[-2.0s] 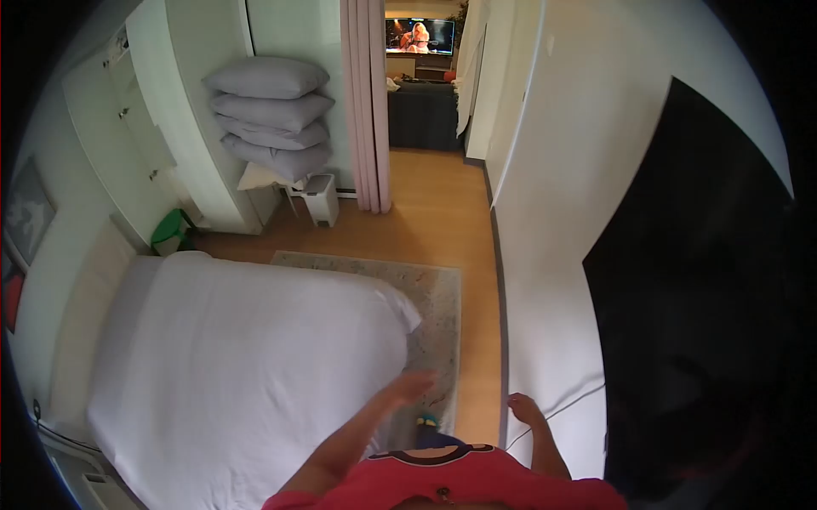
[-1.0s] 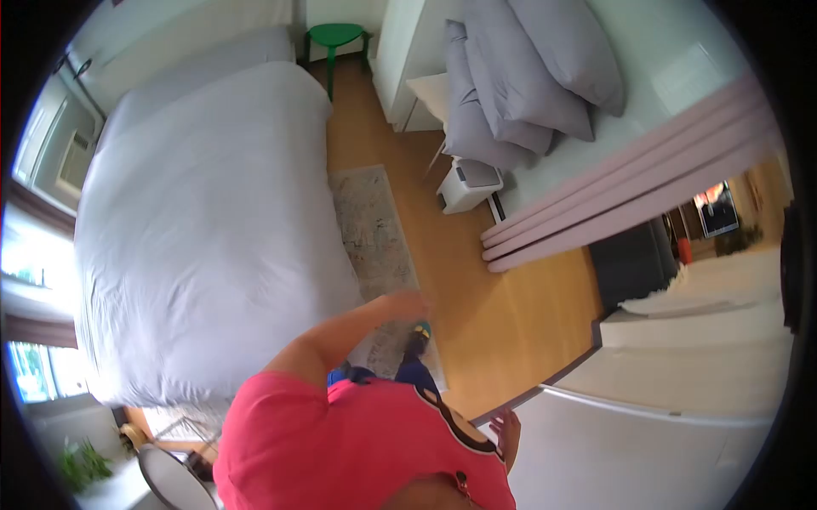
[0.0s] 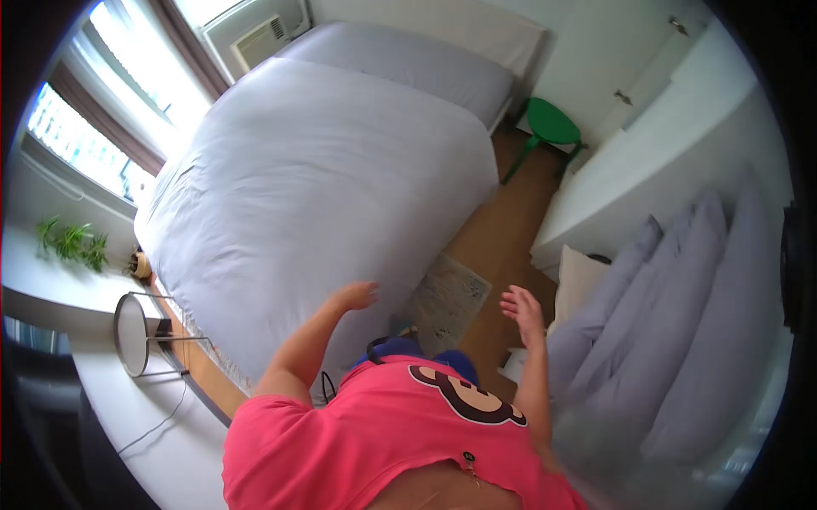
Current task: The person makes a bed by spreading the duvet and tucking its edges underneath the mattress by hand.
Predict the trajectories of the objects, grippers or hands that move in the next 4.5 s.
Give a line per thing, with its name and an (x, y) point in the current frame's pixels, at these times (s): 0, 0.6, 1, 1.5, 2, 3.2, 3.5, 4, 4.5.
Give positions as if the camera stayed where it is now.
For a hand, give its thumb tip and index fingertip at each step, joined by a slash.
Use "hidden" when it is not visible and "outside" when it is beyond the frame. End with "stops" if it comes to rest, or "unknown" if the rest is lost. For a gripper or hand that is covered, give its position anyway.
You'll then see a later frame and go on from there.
light gray duvet: (313, 178) (313, 178) (313, 178) (341, 145) (361, 126) (367, 113) (361, 122) (359, 137) (375, 132)
left hand: (377, 297)/(376, 285) (432, 206)/(426, 204) (365, 137)/(353, 136) (460, 189)/(456, 177) (443, 150)/(442, 147) (424, 142)/(405, 133) (424, 147)/(405, 137) (444, 182)/(434, 167) (457, 157)/(447, 143)
right hand: (518, 289)/(510, 288) (526, 148)/(521, 152) (486, 140)/(484, 146) (468, 128)/(478, 128) (475, 129)/(473, 141) (450, 118)/(450, 126) (454, 125)/(455, 136) (465, 137)/(468, 148) (475, 158)/(477, 168)

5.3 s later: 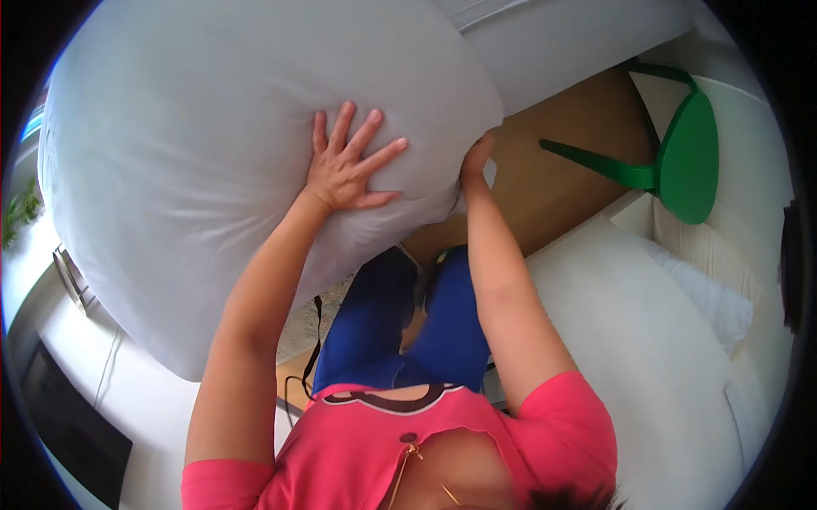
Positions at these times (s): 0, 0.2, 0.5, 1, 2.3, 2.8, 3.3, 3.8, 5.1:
light gray duvet: (236, 108) (243, 132) (253, 166) (238, 152) (253, 151) (227, 139) (271, 157) (274, 155) (278, 146)
left hand: (395, 195)/(401, 144) (400, 188)/(406, 137) (407, 177)/(415, 121) (418, 214)/(425, 186) (308, 282)/(310, 269) (297, 271)/(297, 261) (328, 263)/(328, 249) (312, 262)/(311, 238) (275, 272)/(280, 253)
right hand: (474, 132)/(467, 132) (476, 116)/(469, 113) (497, 110)/(483, 102) (500, 178)/(496, 157) (511, 162)/(504, 144) (500, 141)/(499, 128) (490, 176)/(491, 161) (478, 145)/(468, 129) (529, 144)/(522, 118)

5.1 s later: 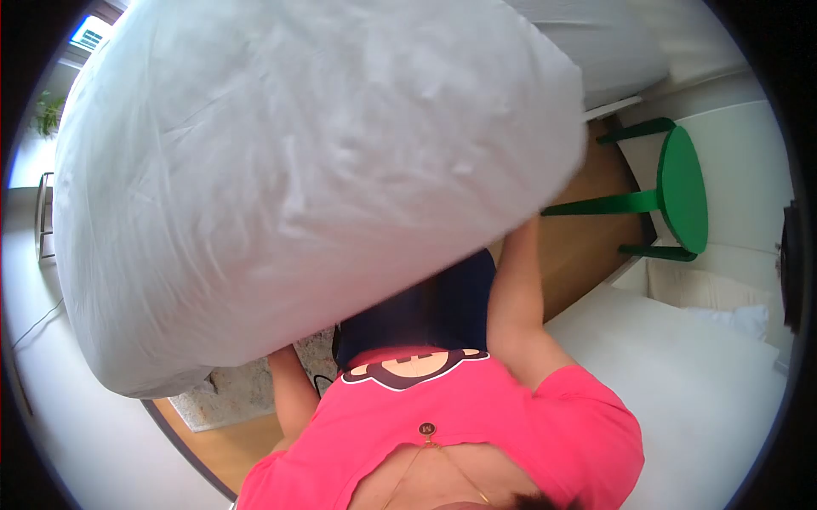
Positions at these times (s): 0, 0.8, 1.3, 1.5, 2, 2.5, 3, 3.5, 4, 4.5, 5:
light gray duvet: (287, 140) (276, 140) (285, 137) (288, 134) (284, 142) (284, 136) (281, 106) (286, 101) (291, 100) (299, 95) (302, 91)
left hand: (238, 306)/(249, 290) (241, 297)/(247, 282) (302, 264)/(331, 242) (301, 257)/(325, 235) (295, 265)/(310, 252) (284, 275)/(287, 271) (434, 223)/(446, 200) (432, 200)/(434, 175) (437, 211)/(430, 185) (450, 207)/(455, 174) (440, 184)/(447, 150)
right hand: (533, 172)/(524, 150) (500, 163)/(504, 149) (493, 152)/(476, 157) (519, 170)/(489, 157) (503, 170)/(493, 153) (497, 158)/(494, 151) (478, 155)/(491, 152) (479, 149)/(494, 148) (470, 186)/(469, 170) (462, 165)/(464, 156) (472, 161)/(472, 147)

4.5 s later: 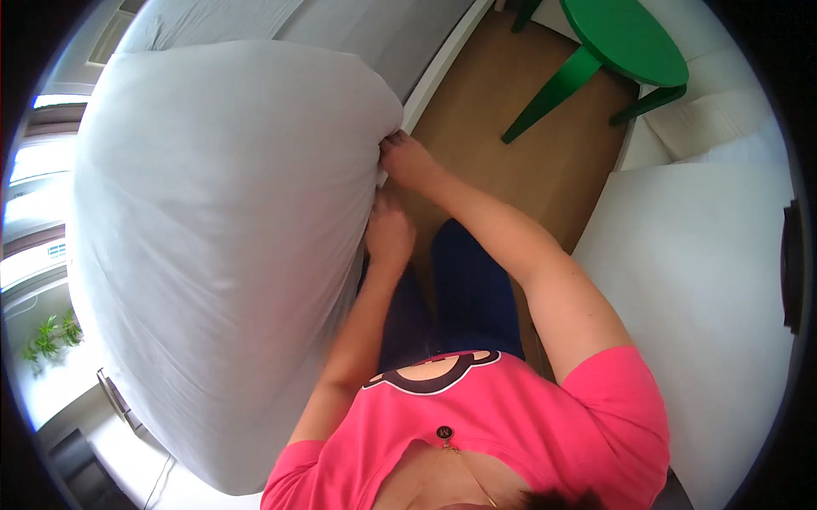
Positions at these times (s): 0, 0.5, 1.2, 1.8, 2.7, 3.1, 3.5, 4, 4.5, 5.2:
light gray duvet: (217, 217) (217, 212) (206, 276) (203, 264) (207, 262) (226, 297) (228, 310) (226, 317) (228, 310) (203, 291)
left hand: (399, 209)/(382, 179) (381, 192)/(364, 162) (362, 300)/(333, 282) (333, 296)/(318, 280) (327, 269)/(314, 250) (337, 354)/(317, 341) (285, 434)/(281, 412) (282, 433)/(290, 424) (315, 353)/(300, 350) (321, 358)/(310, 350)
right hand: (388, 162)/(385, 152) (386, 158)/(378, 145) (367, 257)/(340, 244) (345, 244)/(344, 236) (352, 248)/(347, 241) (346, 316)/(326, 315) (343, 320)/(322, 311) (332, 334)/(314, 323) (319, 340)/(305, 328) (338, 325)/(325, 316)

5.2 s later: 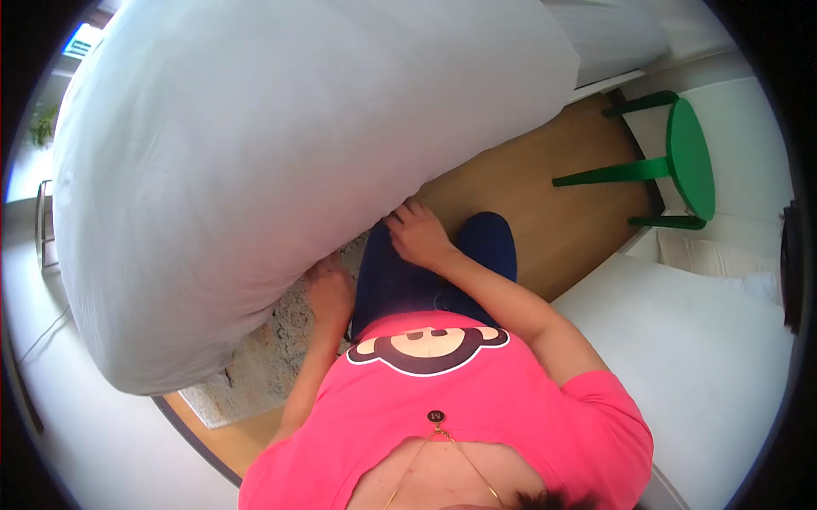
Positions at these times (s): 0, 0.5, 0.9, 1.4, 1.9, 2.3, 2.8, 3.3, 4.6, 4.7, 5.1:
light gray duvet: (268, 121) (279, 105) (269, 144) (244, 166) (189, 199) (169, 235) (155, 261) (148, 282) (151, 260) (145, 265) (133, 298)
left hand: (343, 262)/(333, 249) (372, 222)/(359, 219) (371, 235)/(361, 220) (370, 238)/(357, 212) (251, 343)/(262, 331) (203, 385)/(205, 357) (186, 399)/(187, 381) (182, 402)/(181, 387) (174, 374)/(182, 366) (173, 381)/(178, 368) (146, 388)/(147, 380)
right hand: (393, 235)/(385, 220) (387, 206)/(393, 194) (383, 207)/(390, 184) (377, 206)/(377, 181) (381, 198)/(386, 177) (371, 228)/(376, 203) (270, 320)/(266, 300) (248, 332)/(256, 317) (252, 302)/(254, 302) (252, 301)/(254, 301) (245, 310)/(247, 306)

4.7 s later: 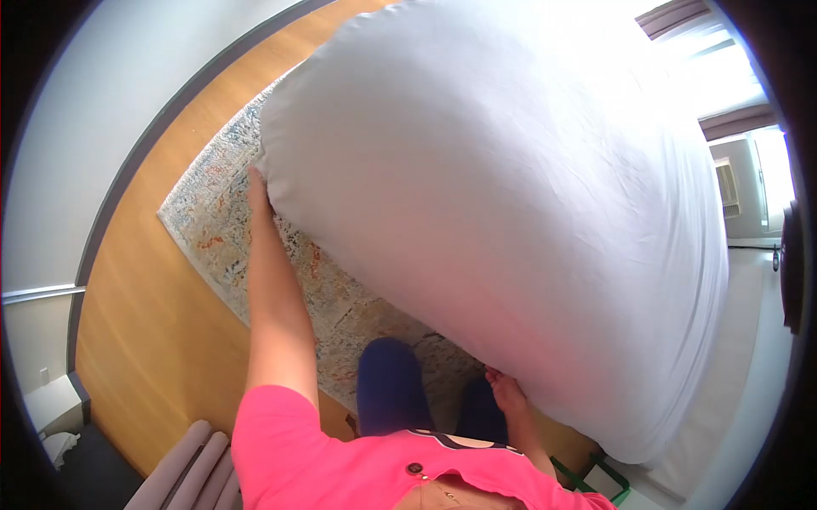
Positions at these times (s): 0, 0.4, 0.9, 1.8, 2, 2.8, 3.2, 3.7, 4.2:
light gray duvet: (530, 191) (528, 194) (527, 183) (591, 308) (585, 298) (592, 303) (589, 291) (602, 296) (596, 281)
left hand: (251, 163)/(271, 165) (253, 122)/(265, 121) (273, 157)/(277, 156) (497, 380)/(506, 374) (513, 371)/(511, 362) (519, 384)/(519, 373) (519, 375)/(515, 366) (438, 349)/(449, 339) (437, 297)/(442, 286)
right hand: (506, 362)/(498, 357) (507, 365)/(501, 357) (504, 358)/(499, 352) (525, 404)/(539, 393) (524, 394)/(536, 383) (546, 411)/(559, 404) (545, 395)/(555, 390) (484, 397)/(495, 378) (466, 344)/(479, 319)

